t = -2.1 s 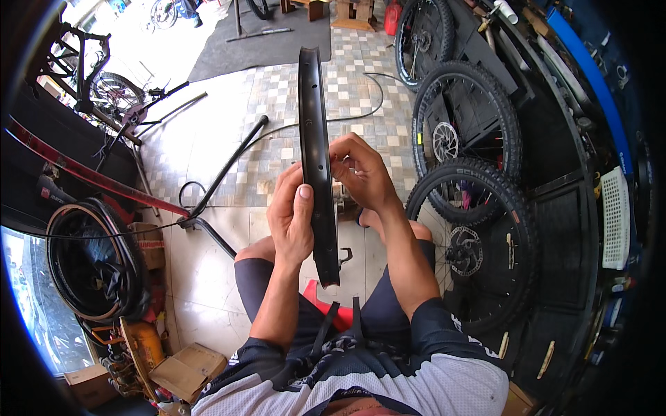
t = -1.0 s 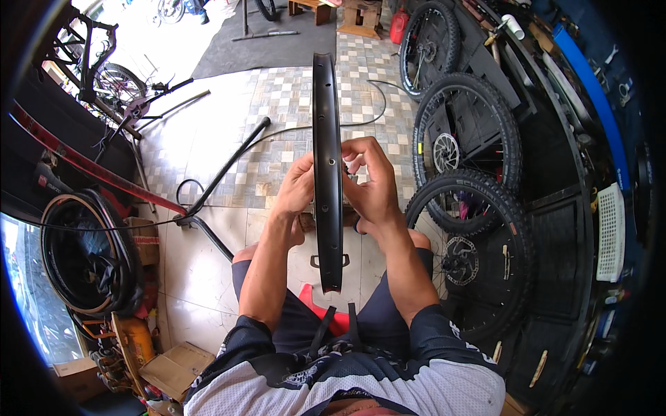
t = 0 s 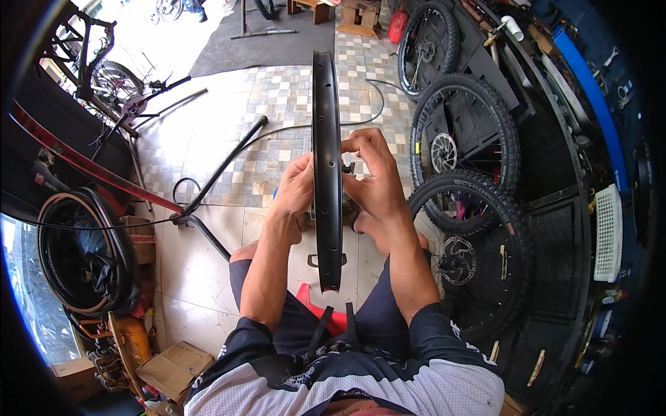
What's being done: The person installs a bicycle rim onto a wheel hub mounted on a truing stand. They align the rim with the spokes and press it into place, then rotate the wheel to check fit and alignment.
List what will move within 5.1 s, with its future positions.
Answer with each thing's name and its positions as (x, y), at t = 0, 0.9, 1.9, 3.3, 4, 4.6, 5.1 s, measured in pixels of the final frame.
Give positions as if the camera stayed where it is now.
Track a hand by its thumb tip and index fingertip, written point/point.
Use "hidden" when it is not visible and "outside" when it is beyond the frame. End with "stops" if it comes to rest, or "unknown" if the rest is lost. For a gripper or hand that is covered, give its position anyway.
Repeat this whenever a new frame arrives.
left hand: (321, 158)/(335, 165) (295, 169)/(313, 160) (319, 204)/(323, 176) (313, 172)/(318, 159) (315, 180)/(321, 171) (301, 176)/(310, 159) (318, 175)/(330, 171)
right hand: (330, 170)/(338, 151) (328, 166)/(333, 145) (334, 198)/(326, 182) (343, 176)/(337, 165) (331, 179)/(328, 150) (333, 175)/(328, 153) (332, 167)/(329, 154)

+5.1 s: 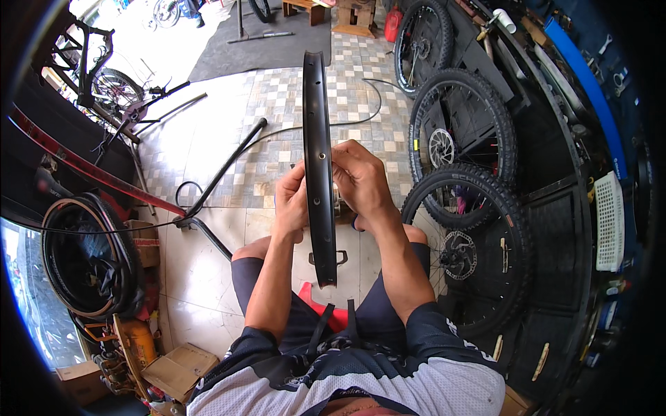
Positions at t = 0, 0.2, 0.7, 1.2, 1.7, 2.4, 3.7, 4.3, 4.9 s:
left hand: (313, 171)/(325, 168) (315, 174)/(326, 173) (319, 168)/(330, 170) (315, 161)/(330, 162) (315, 156)/(332, 159) (308, 154)/(327, 152) (318, 233)/(319, 207) (312, 197)/(314, 169) (314, 191)/(313, 163)
right hand: (325, 163)/(322, 151) (327, 163)/(325, 153) (325, 171)/(323, 155) (324, 162)/(329, 151) (326, 159)/(329, 144) (324, 153)/(336, 148) (328, 150)/(332, 147) (325, 171)/(323, 159) (327, 168)/(330, 161)

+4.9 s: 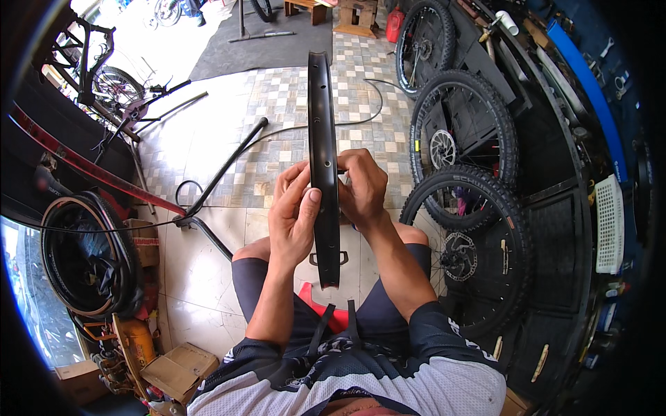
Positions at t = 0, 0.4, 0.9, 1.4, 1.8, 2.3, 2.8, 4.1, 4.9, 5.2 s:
left hand: (317, 192)/(316, 164) (314, 177)/(314, 153) (308, 136)/(311, 126) (316, 180)/(320, 163) (316, 177)/(318, 155) (316, 161)/(329, 156) (313, 152)/(331, 154) (319, 146)/(332, 158) (297, 164)/(310, 153) (316, 224)/(316, 197)
right hand: (330, 168)/(334, 161) (330, 159)/(335, 154) (331, 150)/(339, 146) (336, 166)/(336, 158) (331, 163)/(330, 154) (327, 151)/(331, 143) (325, 158)/(331, 140) (329, 159)/(331, 139) (327, 142)/(332, 124) (337, 142)/(336, 124)

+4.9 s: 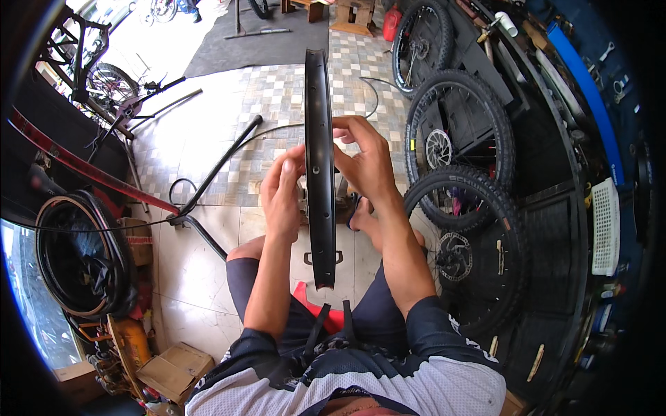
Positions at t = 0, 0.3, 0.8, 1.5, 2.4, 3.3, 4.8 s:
left hand: (292, 164)/(306, 152) (312, 226)/(312, 198) (309, 204)/(309, 177) (314, 193)/(309, 166) (295, 182)/(309, 163) (319, 163)/(333, 167) (319, 155)/(329, 161)
right hand: (323, 142)/(329, 124) (334, 141)/(333, 123) (326, 167)/(322, 147) (329, 184)/(323, 164) (324, 171)/(330, 166) (322, 172)/(326, 157) (322, 168)/(329, 145)

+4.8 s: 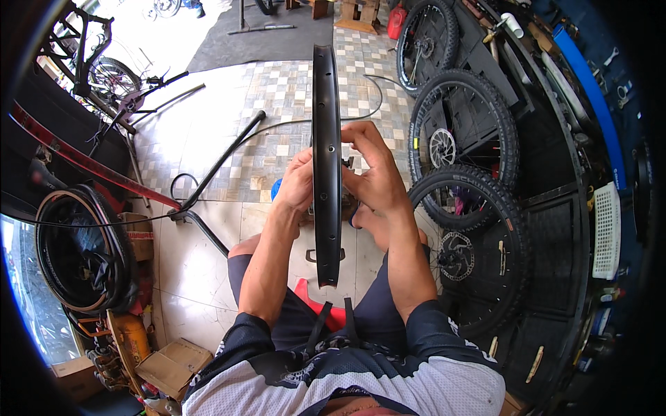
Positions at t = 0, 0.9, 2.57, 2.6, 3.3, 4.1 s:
left hand: (325, 152)/(335, 158) (317, 144)/(329, 139) (307, 141)/(312, 132) (304, 148)/(309, 137) (322, 211)/(319, 184) (307, 200)/(304, 173)
right hand: (329, 165)/(335, 141) (326, 139)/(334, 120) (332, 169)/(330, 147) (333, 166)/(331, 144) (331, 189)/(325, 170) (329, 179)/(328, 169)

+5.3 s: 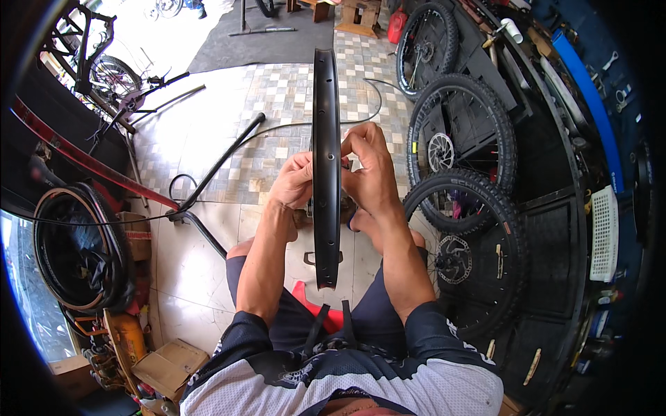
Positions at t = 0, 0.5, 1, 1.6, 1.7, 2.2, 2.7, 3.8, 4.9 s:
left hand: (317, 154)/(332, 166) (315, 159)/(331, 163) (325, 153)/(336, 162) (326, 154)/(332, 168) (327, 154)/(333, 168) (321, 151)/(334, 165) (324, 239)/(322, 196) (320, 196)/(311, 166) (313, 171)/(309, 148)
right hand: (325, 167)/(333, 151) (328, 166)/(337, 156) (331, 162)/(339, 143) (330, 172)/(331, 148) (330, 169)/(334, 149) (331, 165)/(343, 158) (338, 133)/(339, 128) (334, 174)/(335, 163) (324, 157)/(326, 137)

